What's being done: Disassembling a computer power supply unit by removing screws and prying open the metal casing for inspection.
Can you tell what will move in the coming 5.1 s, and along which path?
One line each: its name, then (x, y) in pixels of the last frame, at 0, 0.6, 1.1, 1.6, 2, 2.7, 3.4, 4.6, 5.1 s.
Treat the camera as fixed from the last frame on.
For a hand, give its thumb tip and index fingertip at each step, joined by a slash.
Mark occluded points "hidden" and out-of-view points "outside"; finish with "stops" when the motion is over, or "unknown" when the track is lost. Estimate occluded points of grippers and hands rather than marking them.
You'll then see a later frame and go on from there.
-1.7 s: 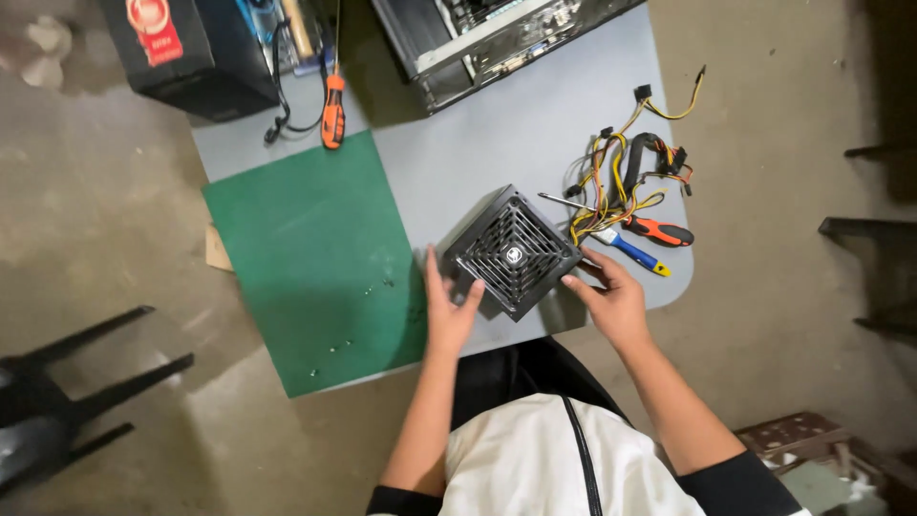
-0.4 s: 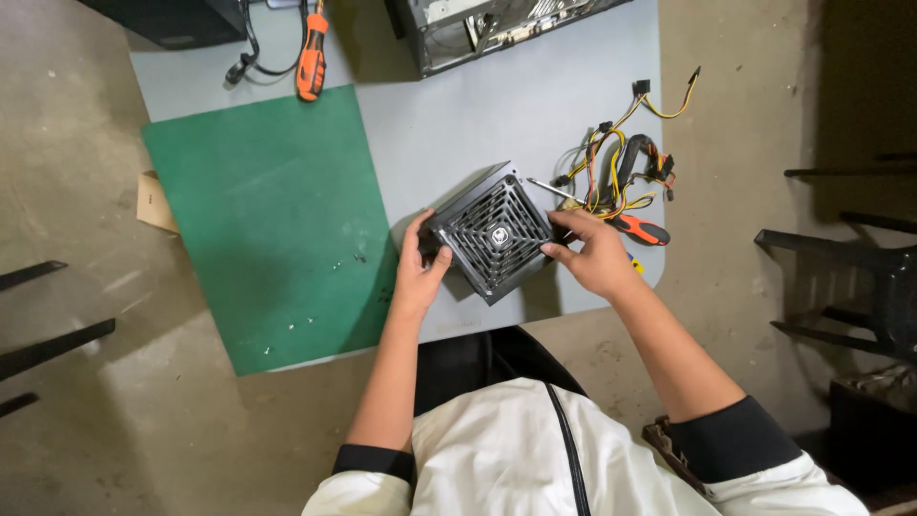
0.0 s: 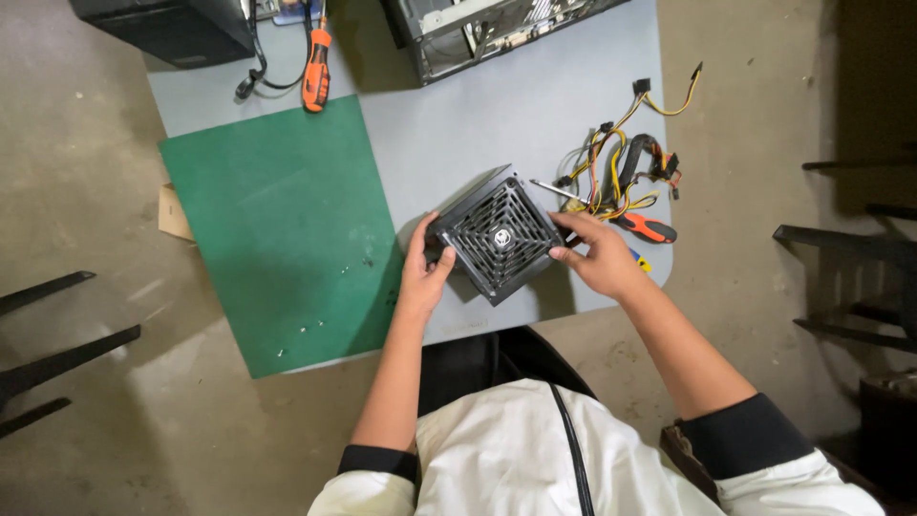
black power supply unit with cables: (499, 236) (498, 236) (497, 241) (504, 235) (494, 255) (492, 257) (489, 260) (492, 247) (495, 247)
left hand: (450, 244)/(432, 210) (455, 247)/(436, 217) (440, 228)/(435, 205) (452, 244)/(455, 214) (443, 250)/(447, 216) (439, 256)/(440, 226) (443, 260)/(431, 234) (474, 196)/(481, 190) (478, 206)/(486, 195)
right hand: (551, 249)/(550, 214) (558, 249)/(551, 210) (556, 262)/(576, 243) (521, 295)/(544, 265) (515, 301)/(543, 274) (513, 309)/(542, 280) (506, 321)/(539, 284) (504, 316)/(536, 284) (505, 307)/(532, 281)

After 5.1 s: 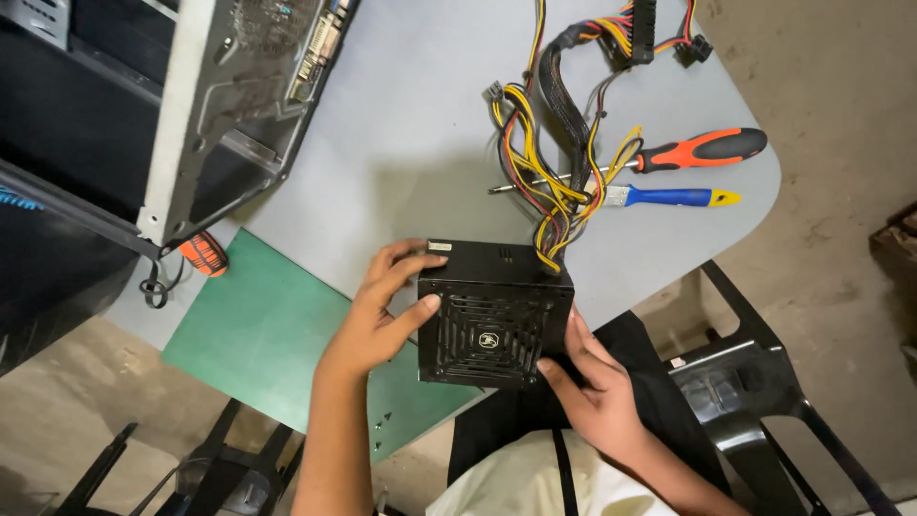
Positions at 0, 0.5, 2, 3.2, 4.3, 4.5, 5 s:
black power supply unit with cables: (493, 315) (500, 313) (527, 323) (526, 334) (514, 329) (498, 320) (471, 311)
left hand: (436, 299)/(443, 266) (549, 295)/(553, 273) (537, 391)/(611, 318) (561, 402)/(604, 326) (541, 391)/(529, 280) (458, 309)/(417, 258) (431, 295)/(416, 278)
right hand: (547, 367)/(567, 315) (537, 372)/(570, 304) (606, 318)/(579, 256) (537, 388)/(567, 274) (541, 367)/(578, 267) (567, 344)/(587, 291) (554, 299)/(535, 317)

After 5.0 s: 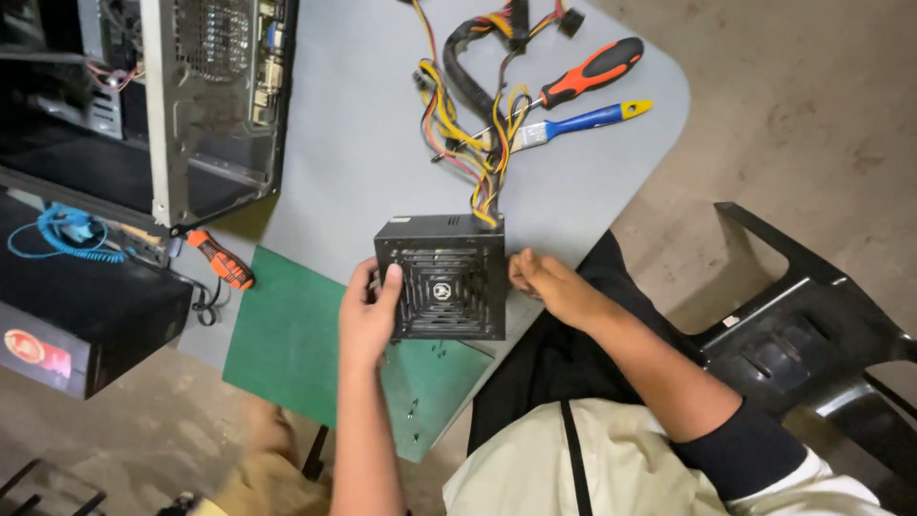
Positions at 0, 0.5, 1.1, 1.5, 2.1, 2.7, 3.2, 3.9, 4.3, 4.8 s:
black power supply unit with cables: (443, 278) (445, 278) (443, 292) (444, 299) (444, 294) (445, 298) (474, 274) (454, 281) (458, 273) (460, 266)
left hand: (401, 268)/(392, 260) (406, 266)/(391, 253) (399, 310)/(399, 278) (401, 313)/(384, 273) (402, 282)/(410, 272) (377, 353)/(410, 363) (530, 336)/(511, 332) (511, 332)/(483, 337) (507, 328)/(492, 336) (521, 327)/(465, 334)
right hand: (520, 255)/(514, 279) (505, 269)/(522, 254) (484, 313)/(507, 237) (491, 327)/(508, 247) (491, 312)/(516, 239) (498, 295)/(513, 241) (522, 264)/(525, 223) (527, 275)/(517, 248) (528, 271)/(520, 242) (526, 269)/(521, 233)

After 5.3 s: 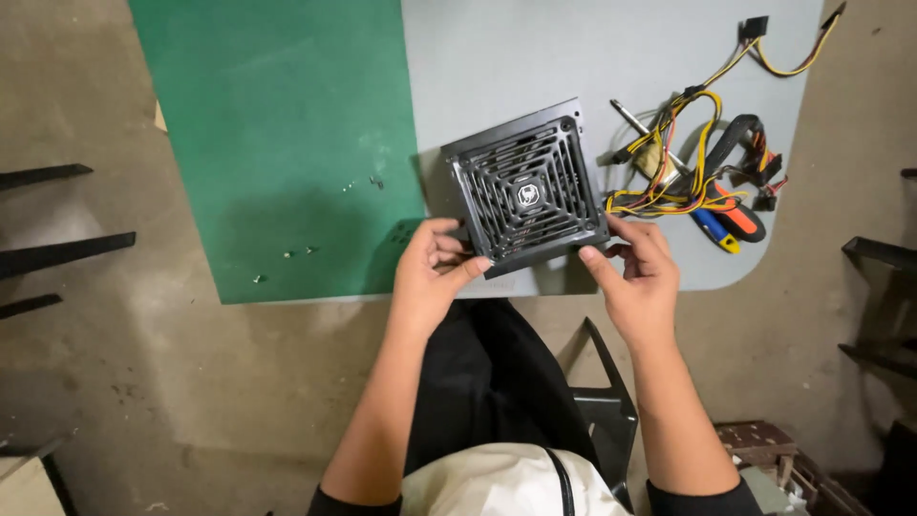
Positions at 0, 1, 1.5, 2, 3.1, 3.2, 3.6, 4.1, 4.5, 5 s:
left hand: (488, 266)/(456, 226) (461, 155)/(471, 123) (452, 159)/(459, 134) (479, 155)/(463, 127) (506, 188)/(452, 130) (505, 195)/(448, 135) (483, 192)/(436, 137) (488, 183)/(439, 126) (499, 195)/(444, 118) (502, 193)/(451, 118)
right hand: (582, 252)/(610, 218) (563, 208)/(582, 162) (565, 212)/(585, 166) (588, 208)/(602, 157) (493, 283)/(610, 143) (495, 276)/(606, 134) (481, 266)/(587, 124) (484, 258)/(579, 128) (489, 263)/(586, 122) (500, 261)/(594, 128)

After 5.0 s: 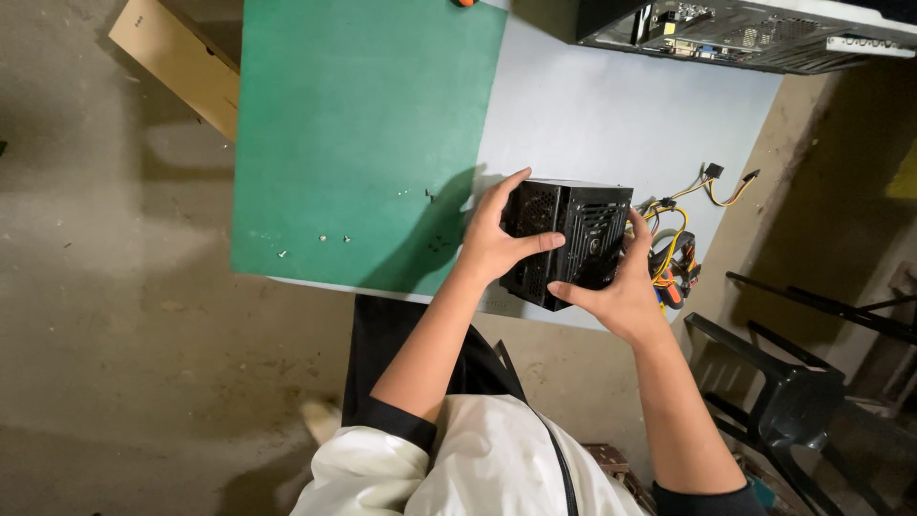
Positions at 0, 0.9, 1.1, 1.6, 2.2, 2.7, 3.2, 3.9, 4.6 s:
left hand: (565, 239)/(526, 166) (556, 240)/(542, 178) (548, 233)/(540, 178) (537, 233)/(525, 185) (542, 240)/(520, 178) (529, 228)/(514, 176) (516, 224)/(507, 177) (502, 218)/(499, 177) (396, 235)/(396, 222)
right hand: (550, 289)/(633, 210) (537, 280)/(630, 206) (535, 288)/(628, 212) (526, 283)/(616, 217) (528, 280)/(617, 211) (595, 270)/(630, 247) (579, 291)/(607, 267) (586, 287)/(599, 278) (615, 301)/(618, 292)

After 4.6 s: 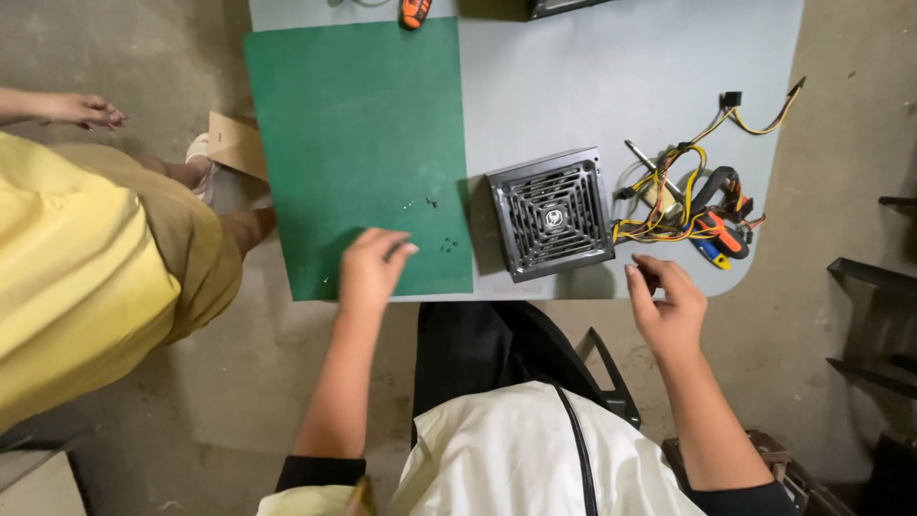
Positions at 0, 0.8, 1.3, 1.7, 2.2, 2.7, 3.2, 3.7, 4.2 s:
left hand: (412, 247)/(409, 236) (461, 247)/(460, 241) (442, 222)/(441, 214) (444, 208)/(440, 202) (569, 180)/(568, 170) (584, 167)/(582, 158) (578, 177)/(590, 144) (584, 170)/(593, 133) (585, 168)/(585, 143)
right hand: (631, 267)/(633, 257) (601, 280)/(599, 274) (607, 281)/(604, 277) (637, 286)/(634, 280) (652, 300)/(651, 295) (670, 315)/(669, 310) (689, 317)/(691, 309) stops

